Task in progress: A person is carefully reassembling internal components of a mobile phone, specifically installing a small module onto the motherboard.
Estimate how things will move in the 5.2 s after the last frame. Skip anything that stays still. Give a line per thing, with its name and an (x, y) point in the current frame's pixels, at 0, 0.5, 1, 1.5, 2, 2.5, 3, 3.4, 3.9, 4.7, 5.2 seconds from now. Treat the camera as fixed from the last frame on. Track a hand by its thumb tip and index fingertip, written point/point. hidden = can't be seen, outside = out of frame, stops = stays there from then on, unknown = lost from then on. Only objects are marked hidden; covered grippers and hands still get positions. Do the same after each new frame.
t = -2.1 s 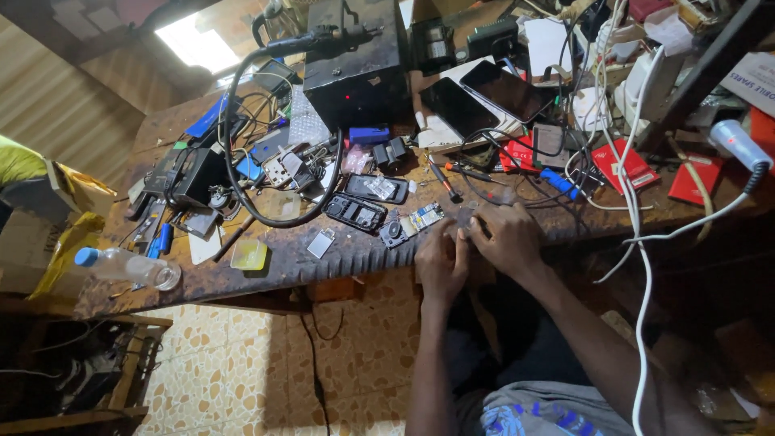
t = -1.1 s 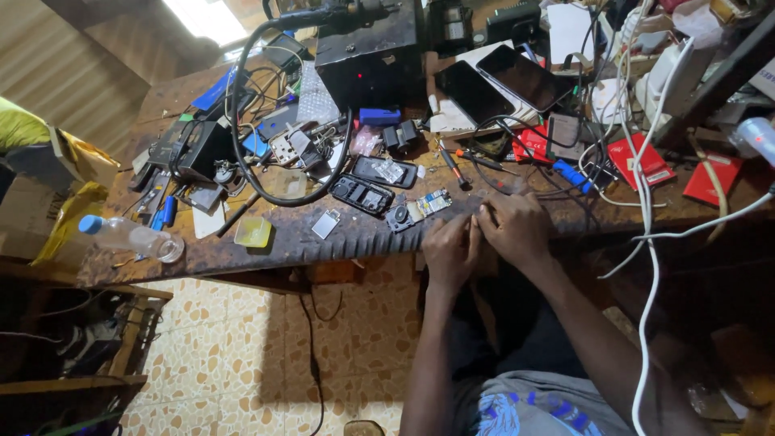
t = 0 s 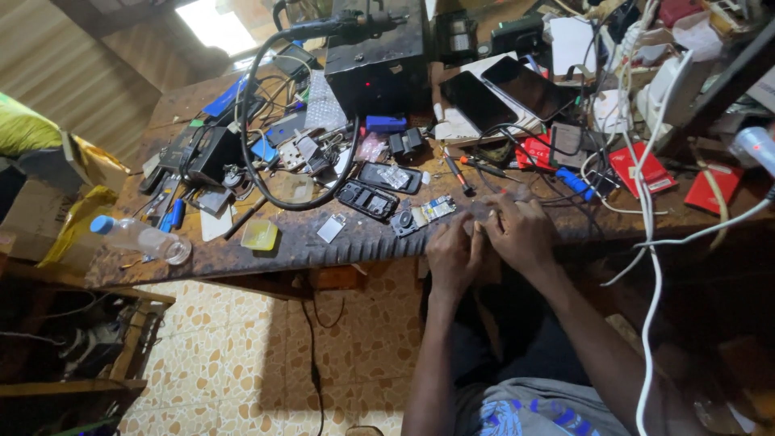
left hand: (477, 224)/(474, 218) (476, 227)/(474, 224) (476, 225)/(473, 221) (477, 225)/(475, 222) (477, 224)/(477, 222) (474, 227)/(474, 233) stops
right hand: (490, 214)/(486, 204) (492, 217)/(487, 214) (494, 220)/(487, 214) (490, 219)/(484, 205) (487, 218)/(485, 209) (485, 215)/(485, 205) (488, 217)/(485, 209) (489, 217)/(487, 213) (487, 218)/(487, 215) stops

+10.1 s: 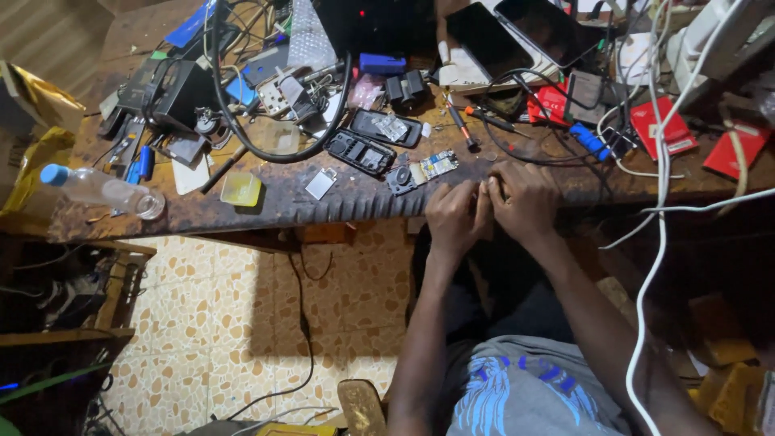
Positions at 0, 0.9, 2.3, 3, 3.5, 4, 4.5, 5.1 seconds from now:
left hand: (483, 187)/(481, 196) (483, 186)/(482, 193) (483, 183)/(483, 190) (481, 185)/(479, 194) (487, 200)/(482, 201) (483, 220)/(481, 216) (477, 204)/(477, 201) (476, 214)/(473, 206)
right hand: (490, 180)/(491, 175) (491, 181)/(491, 177) (491, 179)/(492, 176) (491, 183)/(490, 179) (495, 185)/(497, 181) (500, 215)/(495, 204) (495, 202)/(495, 197) (477, 174)/(474, 174)

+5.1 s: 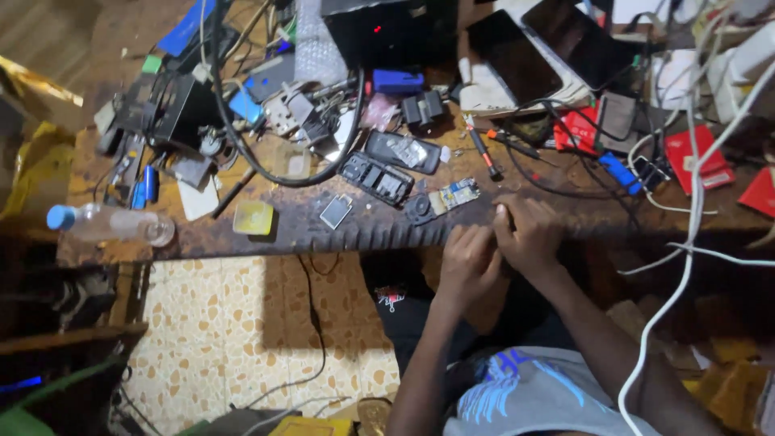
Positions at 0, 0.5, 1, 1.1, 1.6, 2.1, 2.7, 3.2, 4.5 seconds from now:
thin solder wire: hidden hidden hidden hidden hidden (494, 211) (496, 208) (510, 214) (491, 208)
left hand: (498, 248)/(496, 241) (501, 247)/(499, 240) (443, 154)/(439, 139) (440, 147)/(435, 137) (451, 140)/(444, 119) (490, 220)/(488, 214) (484, 215)/(483, 211) (504, 218)/(505, 213) (480, 215)/(478, 220)
right hand: (498, 206)/(495, 205) (499, 206)/(497, 207) (498, 210)/(498, 212) (495, 211)/(497, 211) (494, 208)/(494, 209) (502, 209)/(500, 197) (548, 188)/(541, 203) (521, 202)/(518, 198) outside

